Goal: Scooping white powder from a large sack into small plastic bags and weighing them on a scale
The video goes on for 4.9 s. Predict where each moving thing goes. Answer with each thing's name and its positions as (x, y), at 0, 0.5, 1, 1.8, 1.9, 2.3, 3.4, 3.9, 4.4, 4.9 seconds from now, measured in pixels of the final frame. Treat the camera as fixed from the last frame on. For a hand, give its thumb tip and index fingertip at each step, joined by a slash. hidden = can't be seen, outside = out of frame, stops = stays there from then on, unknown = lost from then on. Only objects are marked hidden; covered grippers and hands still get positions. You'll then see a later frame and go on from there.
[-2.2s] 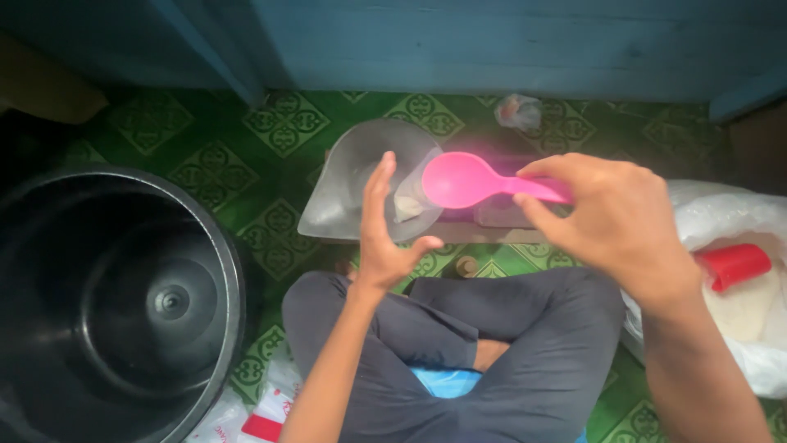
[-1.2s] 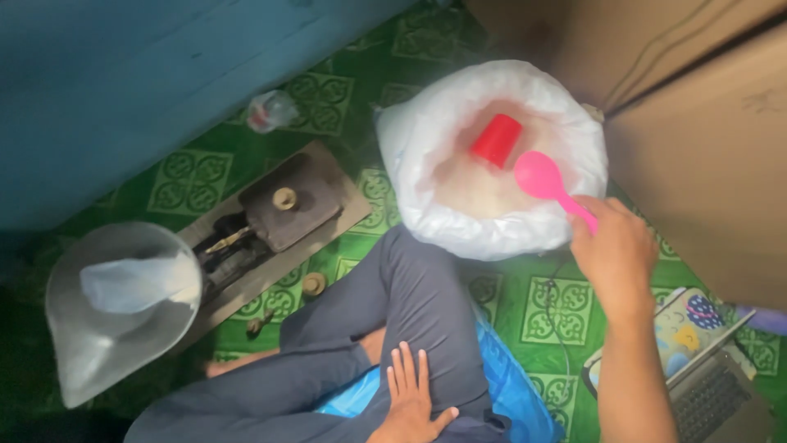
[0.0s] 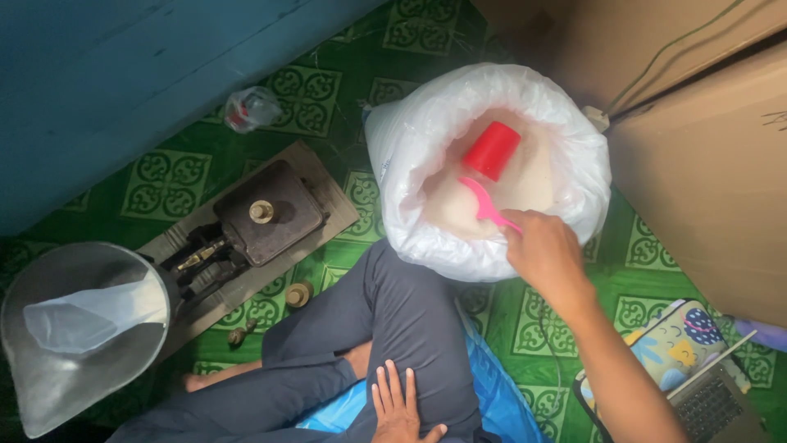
pink plastic spoon: (484, 207) (471, 197) (496, 217) (499, 219) (505, 218) (512, 217) (418, 248) (178, 315) (106, 319) (74, 332)
left hand: (451, 425)/(409, 370) (453, 420)/(408, 368) (452, 420)/(407, 369) (452, 423)/(408, 369) (452, 423)/(408, 369) (450, 425)/(408, 369) (391, 430)/(382, 384) outside/(37, 436) (115, 357)/outside (104, 353)/(5, 333)
right hand: (508, 230)/(499, 213) (491, 214)/(485, 201) (524, 241)/(525, 226) (523, 248)/(526, 229) (525, 247)/(531, 229) (533, 246)/(537, 230) (461, 266)/(460, 244) (215, 321)/(207, 300) (134, 323)/(128, 306) (101, 335)/(95, 320)

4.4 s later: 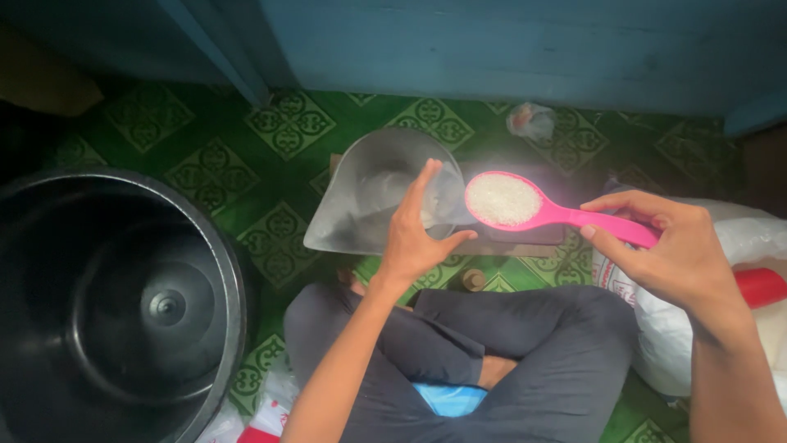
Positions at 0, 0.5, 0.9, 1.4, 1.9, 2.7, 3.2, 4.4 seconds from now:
pink plastic spoon: (547, 210) (522, 203) (503, 201) (494, 197) (492, 195) (483, 194) (470, 192) (445, 205)
left hand: (476, 234)/(430, 162) (465, 225)/(437, 166) (465, 225)/(437, 163) (462, 236)/(430, 162) (410, 231)/(427, 158) (409, 229)/(429, 158) (409, 223)/(428, 156) (389, 216)/(415, 146)
right hand: (586, 229)/(584, 214) (560, 221)/(553, 207) (541, 215)/(530, 205) (529, 207)/(520, 198) (528, 205)/(520, 195) (517, 205)/(509, 191) (496, 199)/(495, 183) (485, 217)/(482, 214)

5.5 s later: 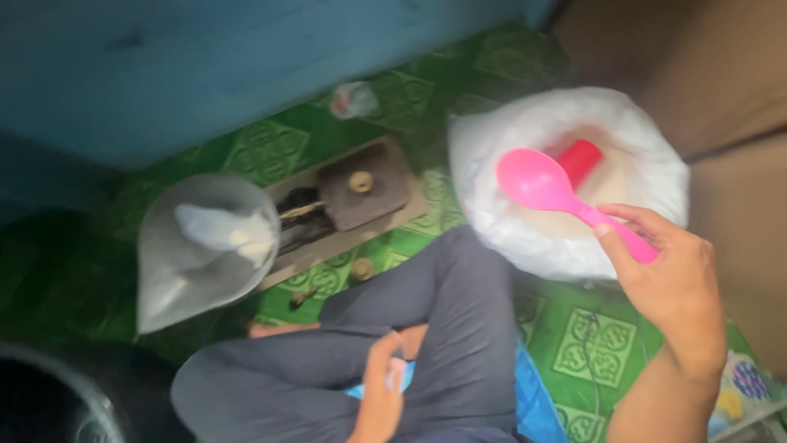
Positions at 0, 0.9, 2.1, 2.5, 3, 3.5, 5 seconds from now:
pink plastic spoon: (566, 201) (572, 222) stops
red plastic cup: (579, 161) (579, 161) (602, 165) (630, 125) (629, 117) (607, 147) (608, 173)
left hand: (398, 366)/(398, 342) (477, 405)/(435, 359) (480, 409)/(433, 360) (478, 408)/(433, 360) (446, 389)/(437, 361) (432, 379)/(440, 360) (546, 157)/(521, 129)
right hand: (600, 228)/(599, 211) (589, 194)/(602, 166) (586, 183)/(630, 147) (612, 138)/(662, 107) (609, 135)/(658, 103) (596, 173)/(629, 122) (609, 195)/(632, 149)

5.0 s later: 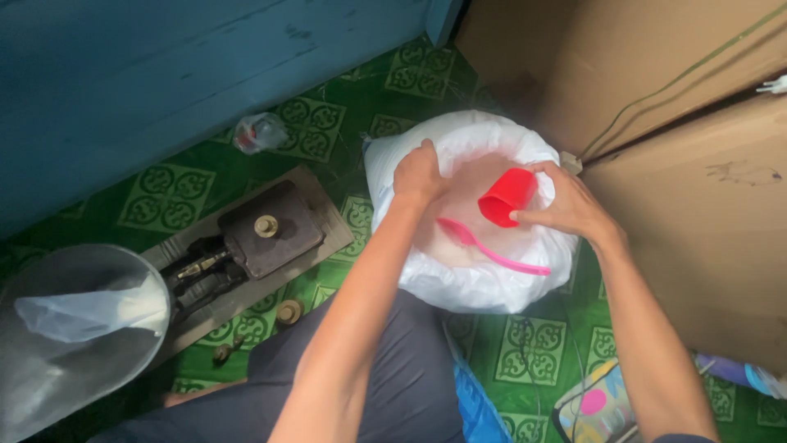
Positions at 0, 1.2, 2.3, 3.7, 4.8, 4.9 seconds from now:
pink plastic spoon: (483, 249) (483, 249) (468, 240) (450, 229) (440, 237) (451, 238)
red plastic cup: (508, 197) (526, 144) (501, 157) stops
large white sack of powder: (473, 212) (475, 195) (468, 191) (469, 202) stops
left hand: (456, 180)/(431, 153) (434, 153)/(430, 126) (422, 253)/(362, 211) (371, 229)/(377, 232) (365, 221)/(381, 217) (361, 220)/(376, 217)
right hand: (510, 220)/(528, 171) (511, 172)/(552, 128) (493, 267)/(493, 258) (468, 262)/(468, 256) (462, 252)/(455, 249) (476, 257)/(467, 253)

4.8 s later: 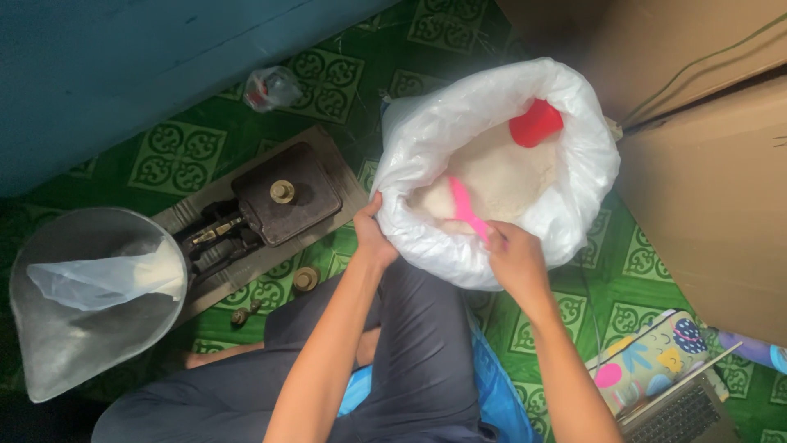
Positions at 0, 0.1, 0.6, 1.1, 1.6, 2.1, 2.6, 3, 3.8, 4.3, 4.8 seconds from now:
pink plastic spoon: (466, 212) (479, 213) (497, 221) (509, 220) (508, 222) (444, 273) (126, 361) (58, 334) (6, 333) outside outside
left hand: (384, 192)/(401, 188) (381, 192)/(397, 188) (351, 253)/(353, 245) (300, 364)/(302, 352) (273, 392)/(272, 380) (253, 419)/(251, 405) outside/(149, 442) outside/(46, 342) outside/(71, 264) outside/(49, 263) outside/(6, 282)
right hand: (490, 229)/(481, 225) (506, 235)/(496, 230) (528, 246)/(521, 237) (525, 251)/(525, 237) (524, 250)/(528, 236) (503, 276)/(505, 254) (263, 315)/(258, 284) (194, 293)/(189, 270) (135, 285)/(138, 268) (104, 286)/(120, 268) (82, 294)/(100, 273)

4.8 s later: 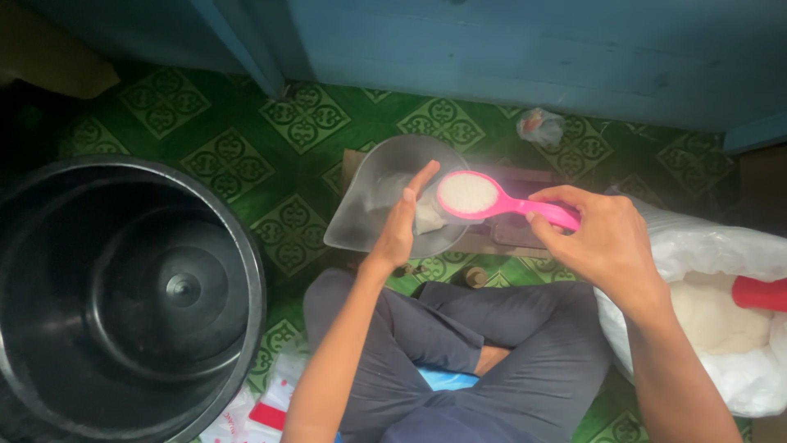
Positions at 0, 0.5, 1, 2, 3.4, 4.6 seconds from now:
pink plastic spoon: (502, 202) (493, 206) (484, 208) (461, 202) (784, 351) (667, 314)
left hand: (408, 191)/(435, 165) (415, 208)/(439, 166) (414, 205)/(442, 165) (383, 209)/(415, 172) (470, 364)/(472, 354) (462, 345)/(461, 344)
right hand: (538, 216)/(532, 206) (528, 219)/(523, 207) (510, 220)/(513, 205) (500, 226)/(495, 218) outside (680, 339)/(673, 323)

